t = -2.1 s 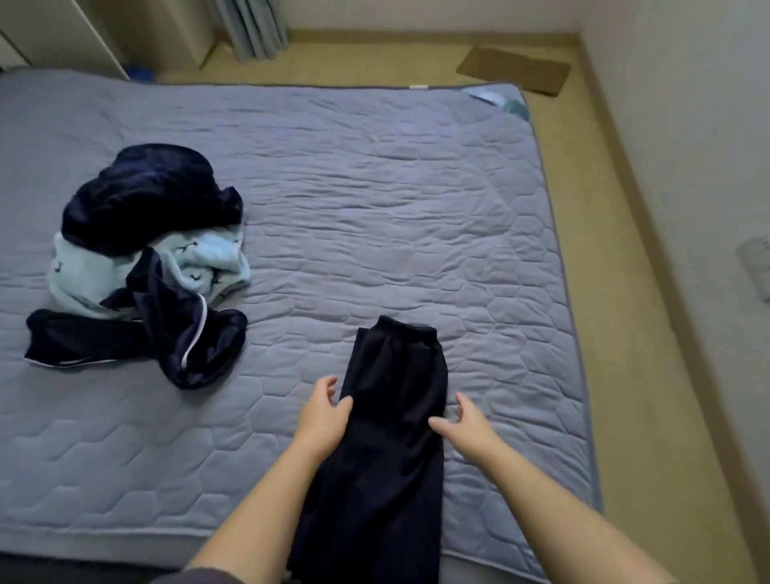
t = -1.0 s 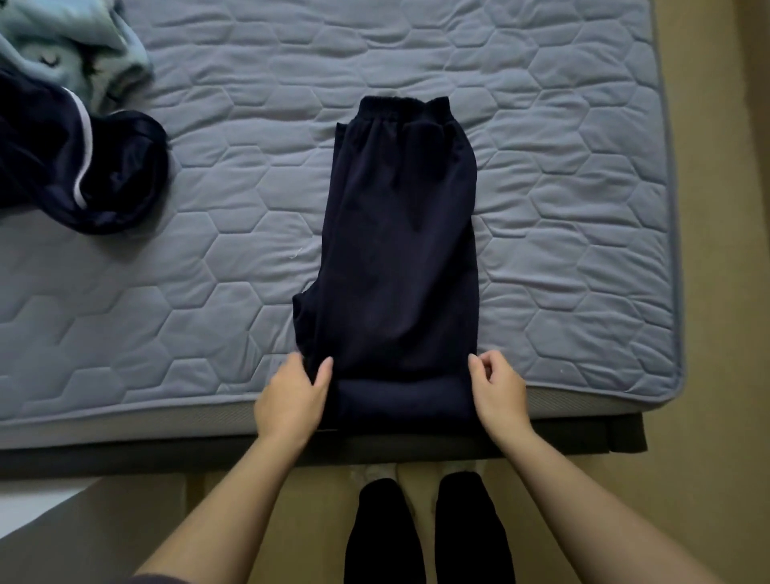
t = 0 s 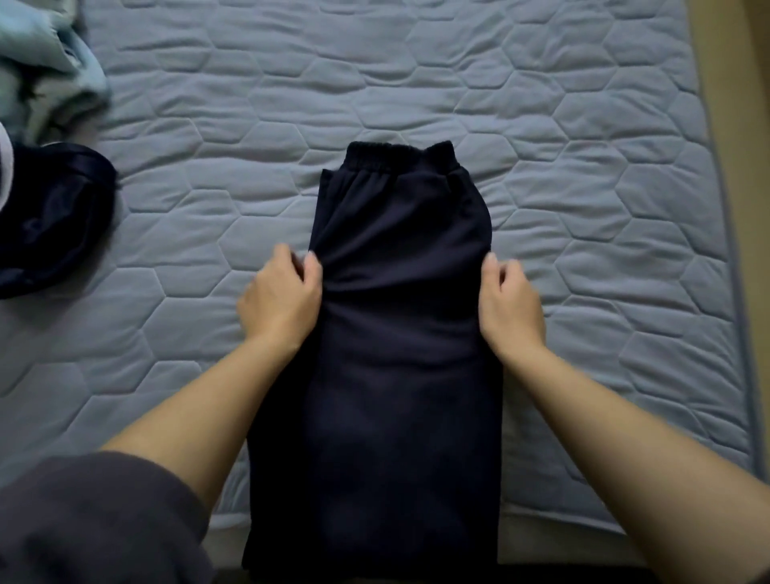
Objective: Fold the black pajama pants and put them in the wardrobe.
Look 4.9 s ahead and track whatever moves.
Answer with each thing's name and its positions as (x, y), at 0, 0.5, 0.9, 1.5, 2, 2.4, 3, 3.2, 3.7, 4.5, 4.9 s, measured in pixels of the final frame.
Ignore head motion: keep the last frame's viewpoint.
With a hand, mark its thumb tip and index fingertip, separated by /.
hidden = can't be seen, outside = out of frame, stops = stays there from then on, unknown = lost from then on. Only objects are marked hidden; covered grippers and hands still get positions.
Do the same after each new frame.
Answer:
black pajama pants: (395, 355) (401, 350) (399, 358) (386, 348) (382, 484) (400, 299) (392, 304) (394, 302) (418, 375) hidden hidden
left hand: (307, 249)/(296, 269) (325, 204)/(314, 204) (372, 276)/(362, 227) (298, 518)/(288, 505) outside (228, 181)/(275, 194) (366, 307)/(330, 253) (329, 282)/(279, 255) (312, 352)/(333, 349) unknown
right hand: (489, 252)/(487, 281) (478, 204)/(483, 208) (414, 286)/(431, 236) (454, 525)/(466, 496) outside (575, 186)/(504, 213) (432, 307)/(464, 257) (457, 300)/(492, 272) (511, 333)/(479, 346) unknown

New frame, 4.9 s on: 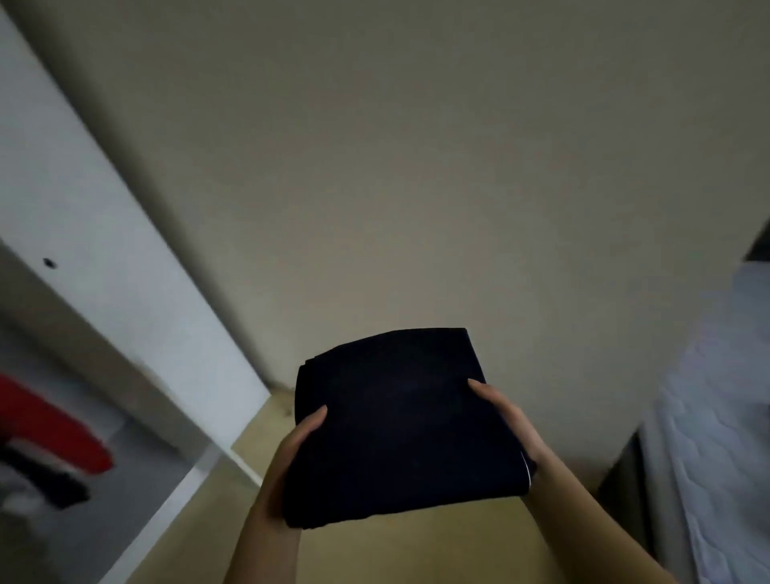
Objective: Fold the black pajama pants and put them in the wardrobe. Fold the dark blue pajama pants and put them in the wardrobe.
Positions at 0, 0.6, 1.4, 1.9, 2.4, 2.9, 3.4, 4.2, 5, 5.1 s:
black pajama pants: (402, 507) outside outside outside outside outside outside outside hidden hidden

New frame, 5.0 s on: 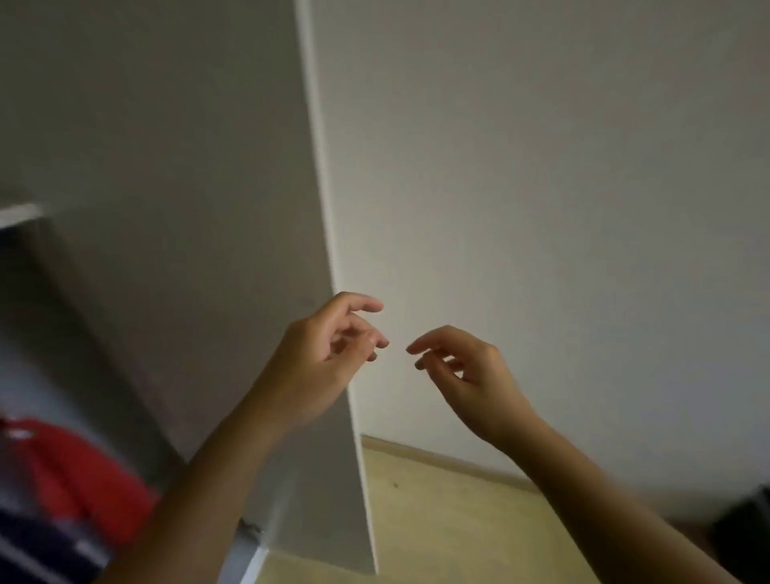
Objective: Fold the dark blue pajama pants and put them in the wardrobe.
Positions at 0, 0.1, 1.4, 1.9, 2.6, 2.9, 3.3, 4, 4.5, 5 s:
left hand: (377, 334)/(387, 313) (476, 337)/(487, 327) outside outside outside outside outside outside outside outside
right hand: (426, 354)/(403, 353) (531, 367)/(515, 364) outside outside outside outside outside outside outside outside

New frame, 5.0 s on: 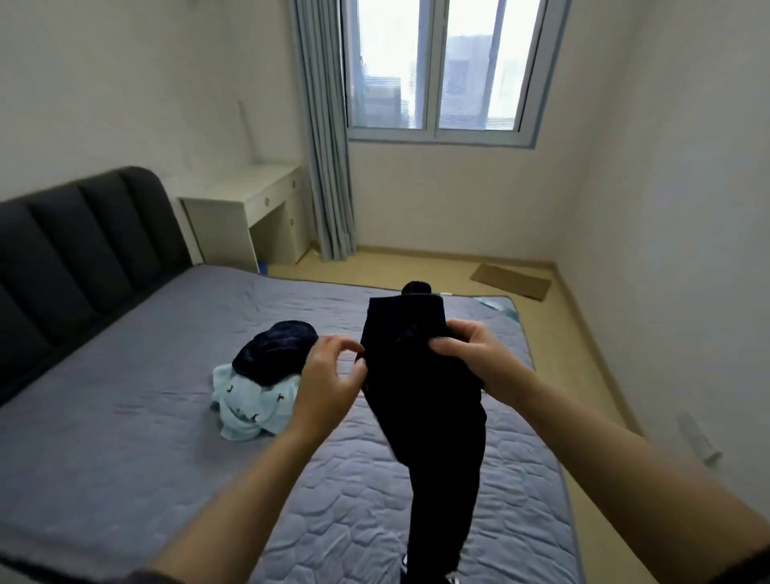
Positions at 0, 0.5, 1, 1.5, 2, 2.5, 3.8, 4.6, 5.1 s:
dark blue pants with white side stripes: (427, 415) (432, 381) (388, 379) (395, 358) (407, 339) (414, 336) (428, 472) (429, 477) (450, 447)
left hand: (366, 358)/(365, 349) (405, 257)/(408, 257) (318, 246)/(326, 223) (316, 233)/(340, 218) (308, 208)/(301, 202) (320, 167)/(311, 152) (435, 325)/(441, 332) (410, 328)/(411, 309) (400, 347)/(389, 339)
right hand: (429, 345)/(419, 335) (475, 304)/(454, 313) (494, 284)/(491, 249) (528, 260)/(533, 262) (532, 209)/(561, 206) (542, 193)/(544, 183) (454, 348)/(444, 336) (459, 374)/(450, 357) (476, 356)/(465, 314)

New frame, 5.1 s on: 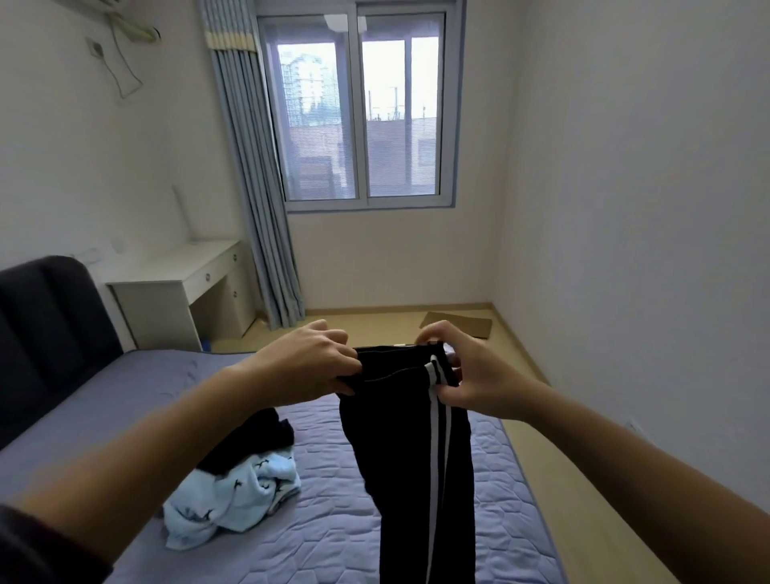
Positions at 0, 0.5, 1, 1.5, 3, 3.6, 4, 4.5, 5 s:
dark blue pants with white side stripes: (419, 470) (394, 452) (371, 434) (377, 415) (401, 231) (406, 200) (404, 280) (422, 257) (429, 492)
left hand: (363, 391)/(352, 385) (363, 349)/(352, 347) (333, 371)/(341, 356) (336, 331)/(349, 324) outside outside (382, 146)/(379, 148) (396, 157)/(394, 157) (407, 436)/(408, 429)
right hand: (430, 386)/(415, 351) (431, 370)/(407, 349) (409, 358)/(415, 346) (423, 377)/(418, 372) outside outside (421, 159)/(432, 159) (448, 169)/(452, 157) (473, 441)/(474, 429)

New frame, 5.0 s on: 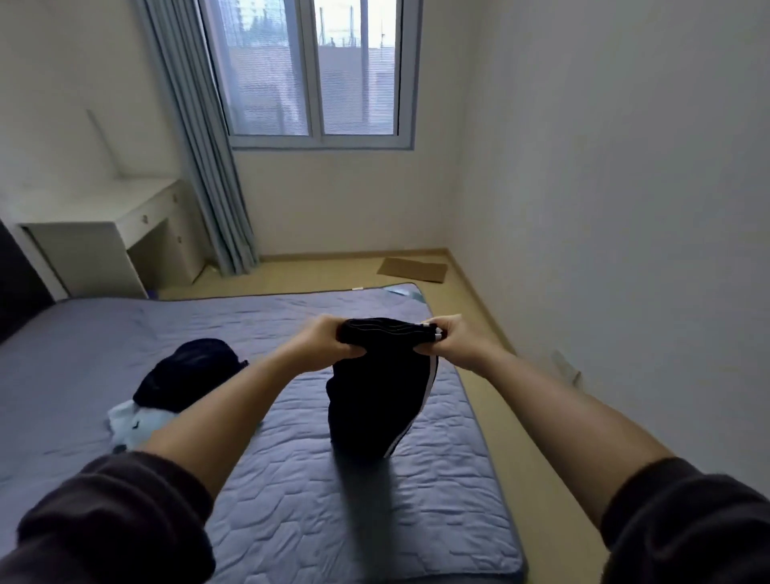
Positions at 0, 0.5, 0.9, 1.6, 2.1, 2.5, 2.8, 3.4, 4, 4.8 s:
dark blue pants with white side stripes: (379, 397) outside (385, 434) (362, 221) (394, 408) outside (408, 539) (374, 470) (379, 508) (377, 523)
left hand: (360, 352)/(361, 346) (373, 540)/(374, 534) (359, 349)/(355, 353) (348, 158)/(350, 158) (371, 400)/(369, 401) outside (387, 521)/(384, 518) (355, 415)/(352, 413) (355, 534)/(344, 532) (366, 499)/(360, 478)
right hand: (419, 355)/(420, 346) (443, 528)/(457, 523) (405, 352)/(414, 348) (394, 171)/(391, 159) (425, 406)/(419, 396) (473, 581)/(464, 575) (454, 510)/(444, 506) (388, 420)/(394, 411) (411, 534)/(421, 532) (378, 501)/(383, 475)

